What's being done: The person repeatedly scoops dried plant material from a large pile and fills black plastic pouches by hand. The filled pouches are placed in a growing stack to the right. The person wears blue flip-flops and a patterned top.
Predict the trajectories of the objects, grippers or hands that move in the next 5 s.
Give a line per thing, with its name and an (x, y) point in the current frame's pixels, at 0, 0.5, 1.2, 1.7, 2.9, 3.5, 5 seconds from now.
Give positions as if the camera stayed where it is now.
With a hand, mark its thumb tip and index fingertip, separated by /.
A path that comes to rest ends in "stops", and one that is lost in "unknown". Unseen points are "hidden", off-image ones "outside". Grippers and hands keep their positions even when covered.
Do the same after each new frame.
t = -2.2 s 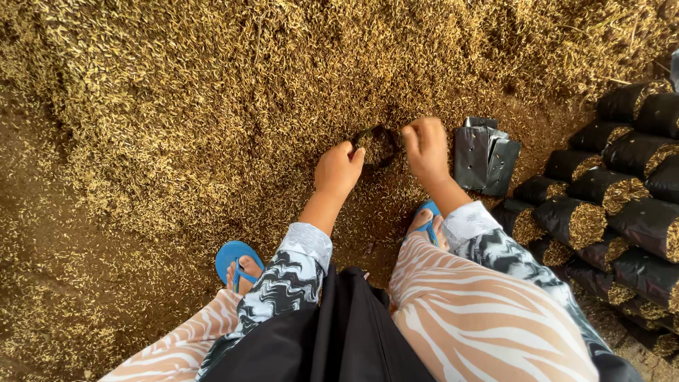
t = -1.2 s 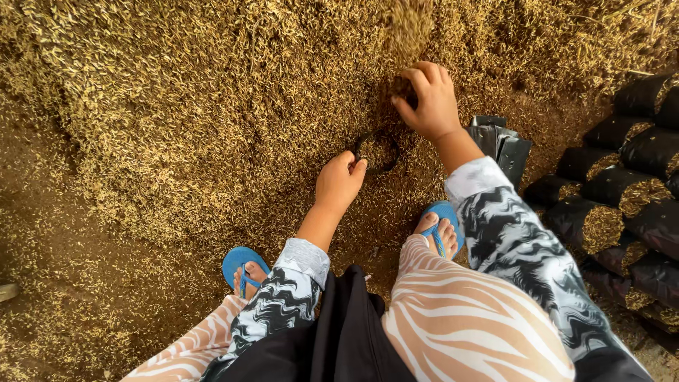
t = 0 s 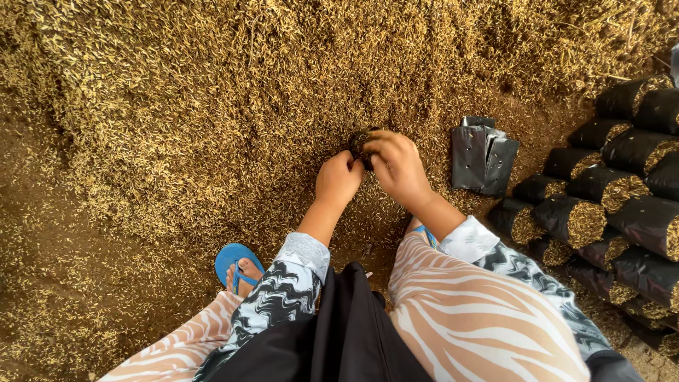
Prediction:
left hand: (360, 161)/(354, 167) (359, 162)/(350, 170) (366, 173)/(371, 181) (367, 171)/(367, 182) (355, 159)/(349, 162) (364, 134)/(359, 133) (356, 157)/(348, 164)
right hand: (376, 160)/(370, 144) (382, 178)/(362, 150) (378, 118)/(371, 96) (394, 144)/(392, 128) (361, 184)/(362, 148) (378, 169)/(387, 133) (362, 186)/(364, 150)

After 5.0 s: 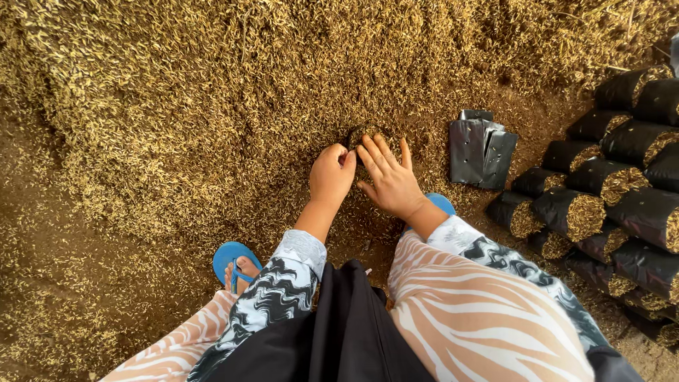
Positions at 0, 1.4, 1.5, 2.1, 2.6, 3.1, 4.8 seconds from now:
black plastic pouch: (366, 143) (366, 144) (365, 146) (359, 140) (582, 146) outside outside
left hand: (353, 153)/(345, 160) (363, 150)/(344, 146) (362, 153)/(342, 149) (334, 138)/(340, 142) (454, 150)/(461, 149) (498, 160)/(506, 165) (451, 151)/(460, 155)
right hand: (360, 183)/(361, 146) (376, 148)/(383, 128) (374, 149)/(382, 128) (356, 162)/(356, 117) (555, 165)/(602, 121) outside outside

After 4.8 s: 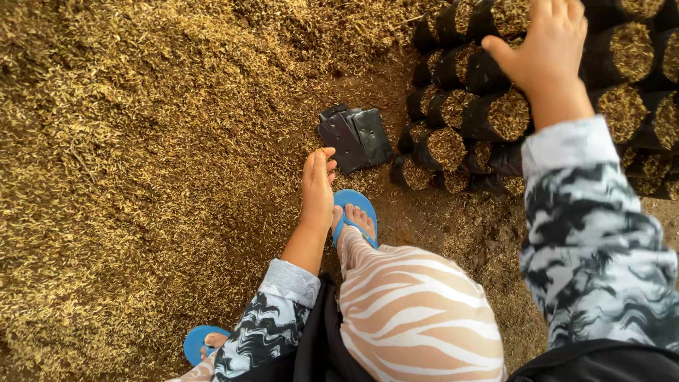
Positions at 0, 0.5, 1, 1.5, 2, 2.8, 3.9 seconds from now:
bunch of flat black pouches: (352, 139) (352, 139) (352, 139) (352, 139) (352, 139) (352, 139) (274, 176)
left hand: (317, 154)/(333, 151) (311, 155)/(327, 153) (310, 155)/(325, 153) (308, 156)/(324, 153) (304, 156)/(320, 153) (304, 163)/(318, 160) (286, 170)/(294, 179)

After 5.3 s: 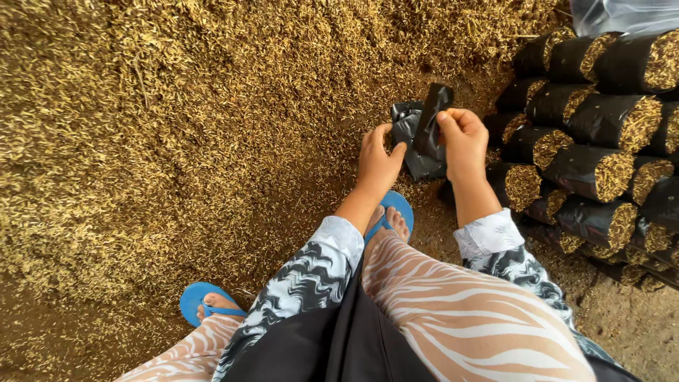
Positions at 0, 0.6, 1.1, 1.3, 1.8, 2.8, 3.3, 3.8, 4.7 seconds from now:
black plastic pouch: (432, 119) (323, 176) (262, 255) (261, 249) (264, 213) (250, 209) (257, 195) (244, 184) (246, 169)
bunch of flat black pouches: (414, 143) (391, 302) stops
left hand: (404, 145)/(390, 128) (320, 182)/(316, 173) (252, 262)/(252, 243) (246, 252)/(253, 245) (254, 223)/(260, 225) (254, 207)/(261, 203) (257, 195)/(258, 195) (250, 186)/(252, 194) (242, 184)/(252, 178)
right hand: (441, 113)/(441, 114) (325, 170)/(327, 165) (252, 269)/(257, 230) (262, 256)/(268, 214) (264, 216)/(261, 186) (241, 223)/(253, 208) (262, 197)/(271, 185) (250, 179)/(260, 174) (250, 173)/(254, 178)

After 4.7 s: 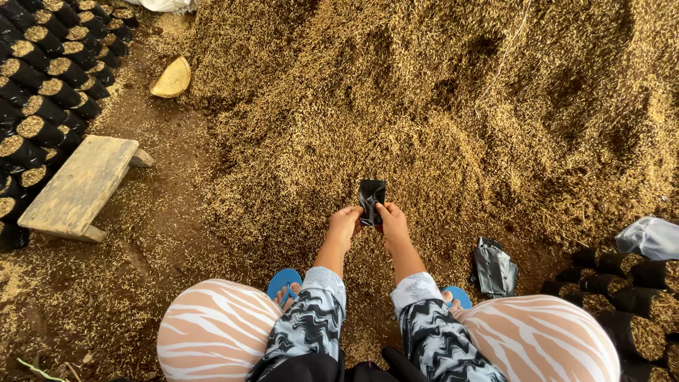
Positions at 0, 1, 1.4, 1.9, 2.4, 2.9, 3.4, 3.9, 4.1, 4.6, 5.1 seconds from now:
black plastic pouch: (371, 201) (376, 198) (371, 194) (378, 193) (371, 197) (371, 197) (369, 198) (385, 199) (391, 195) (376, 197) (372, 195)
left hand: (360, 209)/(365, 211) (369, 203)/(367, 208) (364, 196)/(358, 206) (369, 203)/(366, 206) (364, 198)/(363, 201) (363, 202)/(358, 187) (356, 199)/(352, 197) (370, 198)/(366, 196) (370, 183)/(367, 187) (353, 195)/(353, 195) (350, 193)/(351, 193)
right hand: (377, 202)/(375, 207) (386, 190)/(387, 193) (371, 196)/(371, 202) (385, 193)/(384, 195) (375, 200)/(383, 188) (382, 199)/(385, 185) (385, 203)/(387, 197) (401, 203)/(398, 195) (396, 194)/(394, 189) (400, 198)/(396, 198) (391, 202)/(388, 192)

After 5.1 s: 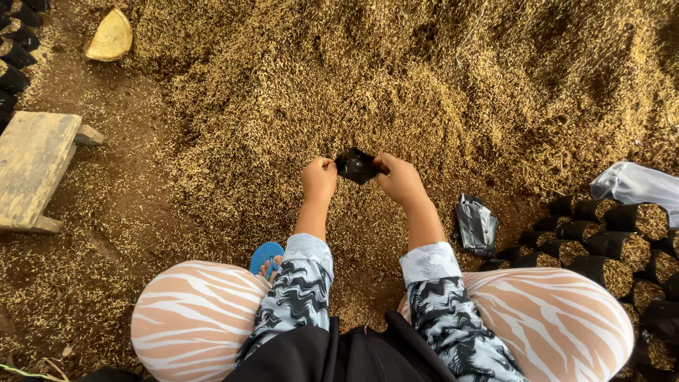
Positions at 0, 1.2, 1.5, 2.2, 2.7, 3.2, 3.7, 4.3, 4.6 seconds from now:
black plastic pouch: (356, 166) (384, 165) (385, 168) (374, 179) (382, 173) (353, 170) (349, 195) (368, 184) (376, 190)
left hand: (333, 164)/(333, 164) (360, 178)/(364, 173) (353, 158)/(350, 165) (361, 165)/(358, 165) (382, 183)/(373, 163) (342, 164)/(339, 162) (339, 189)/(336, 191) (361, 179)/(357, 180) (366, 181)/(362, 180)
right hand: (377, 173)/(374, 162) (399, 149)/(388, 151) (367, 178)/(371, 185) (399, 163)/(380, 162) (406, 153)/(367, 165) (405, 155)/(397, 154) (353, 174)/(362, 149) (388, 154)/(393, 143) (376, 171)/(375, 162)

